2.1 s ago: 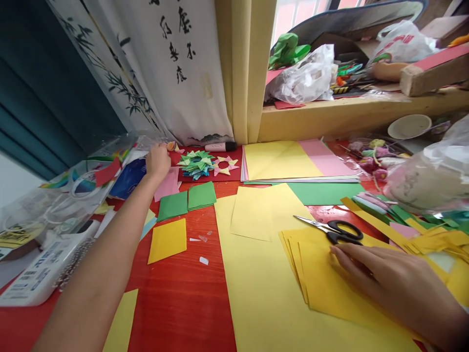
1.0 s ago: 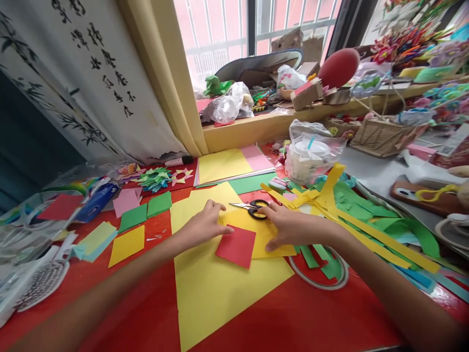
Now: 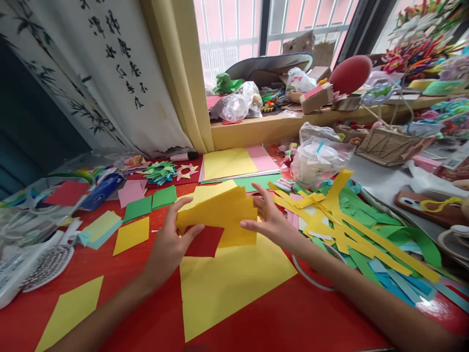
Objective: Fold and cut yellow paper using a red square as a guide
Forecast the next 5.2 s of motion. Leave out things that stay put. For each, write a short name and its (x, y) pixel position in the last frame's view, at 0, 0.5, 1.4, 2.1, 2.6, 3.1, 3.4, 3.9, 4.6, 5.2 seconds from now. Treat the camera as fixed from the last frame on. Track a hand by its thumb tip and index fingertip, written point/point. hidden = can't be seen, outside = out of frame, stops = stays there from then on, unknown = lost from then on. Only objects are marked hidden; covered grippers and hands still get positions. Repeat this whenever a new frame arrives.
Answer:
stack of golden yellow paper: (220, 217) (217, 230) (216, 232) (216, 232) (218, 230) (221, 230) (222, 231) (222, 234) (220, 228) (223, 220)
left hand: (203, 223)/(194, 201) (194, 236)/(182, 210) (194, 234)/(197, 228) (198, 239)/(199, 228) (197, 233)/(196, 224) (198, 231)/(195, 219) (198, 233)/(195, 218) (199, 233)/(194, 221) (197, 234)/(195, 225) (200, 234)/(200, 232)
right hand: (243, 218)/(250, 186) (236, 232)/(234, 213) (236, 231)/(231, 221) (237, 234)/(233, 222) (236, 230)/(231, 221) (234, 229)/(230, 222) (236, 228)/(230, 222) (230, 241)/(228, 235) (219, 252)/(217, 263) (227, 237)/(227, 258)

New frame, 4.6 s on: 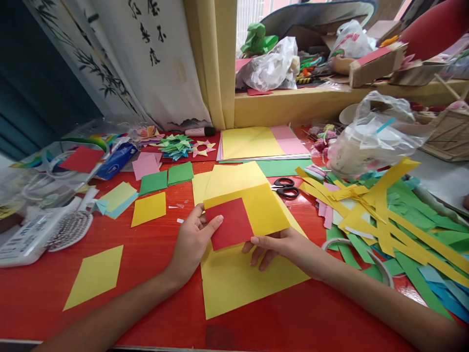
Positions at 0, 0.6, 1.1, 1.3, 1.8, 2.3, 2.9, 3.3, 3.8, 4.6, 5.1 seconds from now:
red paper square: (230, 224) (235, 222) (236, 226) (237, 230) (235, 233) (234, 233) (237, 218) (238, 212) (235, 209) (237, 210) (239, 212)
stack of golden yellow paper: (250, 212) (253, 204) (252, 203) (252, 205) (252, 208) (250, 208) (256, 203) (256, 199) (253, 199) (259, 199) (259, 200)
left hand: (223, 216)/(220, 205) (227, 217)/(224, 213) (227, 217)/(226, 207) (228, 218)/(223, 214) (228, 217)/(221, 219) (227, 216)/(222, 219) (238, 229)/(227, 210) (237, 227)/(237, 231) (230, 221)/(222, 233) (233, 224)/(224, 236) (233, 226)/(224, 237)
right hand: (251, 238)/(245, 249) (258, 223)/(255, 245) (257, 224)/(260, 247) (256, 225)/(260, 246) (256, 228)/(259, 249) (257, 228)/(260, 250) (262, 218)/(265, 246) (263, 215)/(264, 243) (278, 201)/(274, 205) (262, 221)/(258, 225) (264, 220)/(258, 224)

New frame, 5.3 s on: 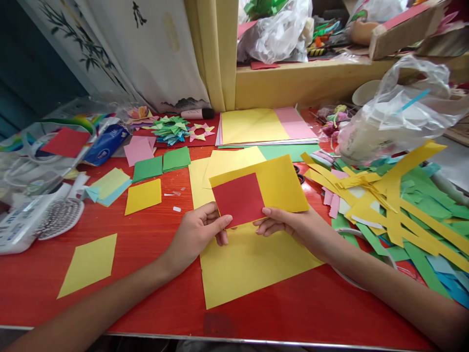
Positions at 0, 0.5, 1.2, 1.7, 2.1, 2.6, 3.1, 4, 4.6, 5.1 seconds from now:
red paper square: (239, 200) (237, 206) (237, 208) (235, 209) (238, 205) (235, 203) (233, 206) (216, 201) (213, 197) (204, 190)
stack of golden yellow paper: (262, 189) (259, 192) (258, 193) (257, 196) (260, 193) (257, 193) (256, 196) (235, 183) (230, 180) (221, 174)
black-handled scissors: (299, 175) (299, 175) (299, 175) (299, 175) (299, 175) (299, 175) (299, 175) (287, 173) (293, 182) (306, 165)
left hand: (233, 216)/(228, 223) (227, 210)/(224, 183) (225, 207)/(225, 187) (224, 207)/(223, 188) (231, 213)/(217, 183) (236, 218)/(231, 226) (235, 220)/(233, 232) (226, 207)/(226, 227) (222, 202)/(221, 222) (215, 194)/(218, 207)
right hand: (265, 209)/(259, 215) (262, 213)/(258, 218) (262, 214)/(257, 219) (260, 217)/(256, 225) (262, 212)/(263, 228) (264, 210)/(266, 225) (258, 218)/(261, 230) (301, 172)/(290, 166) (299, 187)/(295, 178) (305, 173)/(297, 162)

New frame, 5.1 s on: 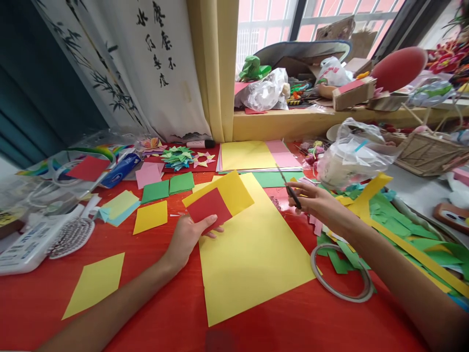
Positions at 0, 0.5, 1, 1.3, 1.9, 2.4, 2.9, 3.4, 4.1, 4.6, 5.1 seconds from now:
red paper square: (210, 211) (200, 209) (214, 221) (213, 221) (215, 222) (215, 223) (218, 226) (217, 226) (219, 228) stops
stack of golden yellow paper: (224, 198) (219, 191) (232, 203) (231, 203) (232, 204) (233, 205) (234, 208) (233, 208) (235, 210) stops
black-handled scissors: (290, 192) (259, 244) (259, 249) (256, 247) (254, 248) stops
left hand: (219, 215)/(221, 226) (211, 216)/(214, 229) (224, 229)/(225, 246) (225, 230)/(229, 241) (224, 229)/(230, 244) (225, 228)/(231, 242) (227, 232)/(233, 249) (227, 231)/(233, 246) (230, 234)/(235, 247) stops
right hand: (291, 198)/(285, 188) (254, 262)/(241, 245) (253, 263)/(239, 249) (249, 262)/(240, 251) (246, 258)/(247, 261) (247, 256)/(253, 268) (243, 259)/(249, 264) (244, 256)/(252, 265) (243, 256)/(252, 265) (243, 254)/(251, 265) (245, 254)/(256, 266)

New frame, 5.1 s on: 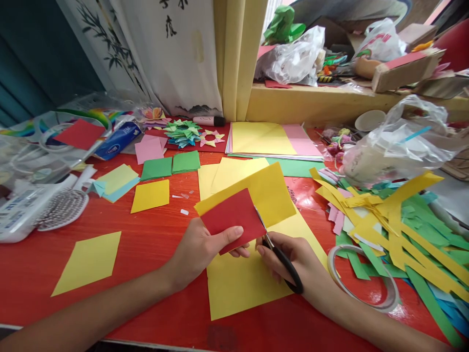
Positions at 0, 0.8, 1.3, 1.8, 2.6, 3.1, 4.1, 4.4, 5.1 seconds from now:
red paper square: (234, 220) (235, 223) (238, 226) (240, 229) (227, 214) (232, 221) (238, 232) (239, 234) (242, 241)
stack of golden yellow paper: (253, 200) (254, 204) (256, 207) (259, 209) (247, 201) (253, 208) (256, 209) (257, 216) (260, 218)
black-handled scissors: (271, 245) (271, 245) (273, 246) (275, 246) (293, 252) (286, 249) (277, 246) (277, 252) (276, 248)
left hand: (247, 227)/(252, 244) (248, 230)/(250, 244) (248, 233)/(251, 243) (250, 236)/(251, 252) (235, 221)/(231, 233) (239, 228)/(238, 242) (248, 240)/(249, 257) (247, 241)/(248, 260) (250, 247)/(252, 266)
right hand: (258, 248)/(270, 264) (262, 255)/(273, 267) (263, 256)/(276, 266) (263, 254)/(277, 267) (285, 267)/(275, 272) (280, 250)/(265, 272) (280, 241)/(259, 273) (275, 263)/(260, 286) (271, 246)/(272, 284)

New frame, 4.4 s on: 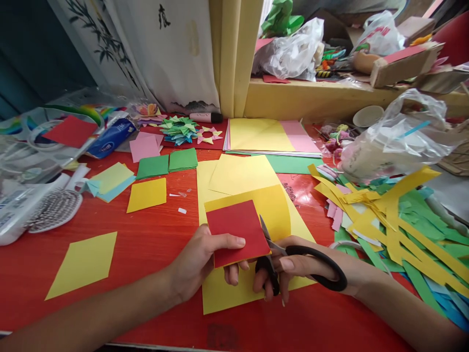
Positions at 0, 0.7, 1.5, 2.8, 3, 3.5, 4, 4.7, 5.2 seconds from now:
red paper square: (237, 233) (241, 239) (239, 239) (239, 239) (239, 238) (241, 242) (242, 245) (246, 254) (247, 256)
left hand: (246, 240)/(247, 259) (250, 245)/(252, 265) (251, 245)/(254, 270) (253, 244)/(254, 270) (252, 244)/(251, 271) (253, 248)/(254, 275) (255, 254)/(254, 279) (258, 260)/(258, 270) (260, 263)/(260, 274)
right hand: (275, 262)/(260, 284) (270, 244)/(272, 282) (256, 259)/(263, 269) (254, 257)/(271, 273) (253, 257)/(269, 273) (254, 256)/(268, 271) (253, 254)/(267, 267) (254, 250)/(265, 260) (254, 249)/(266, 259)

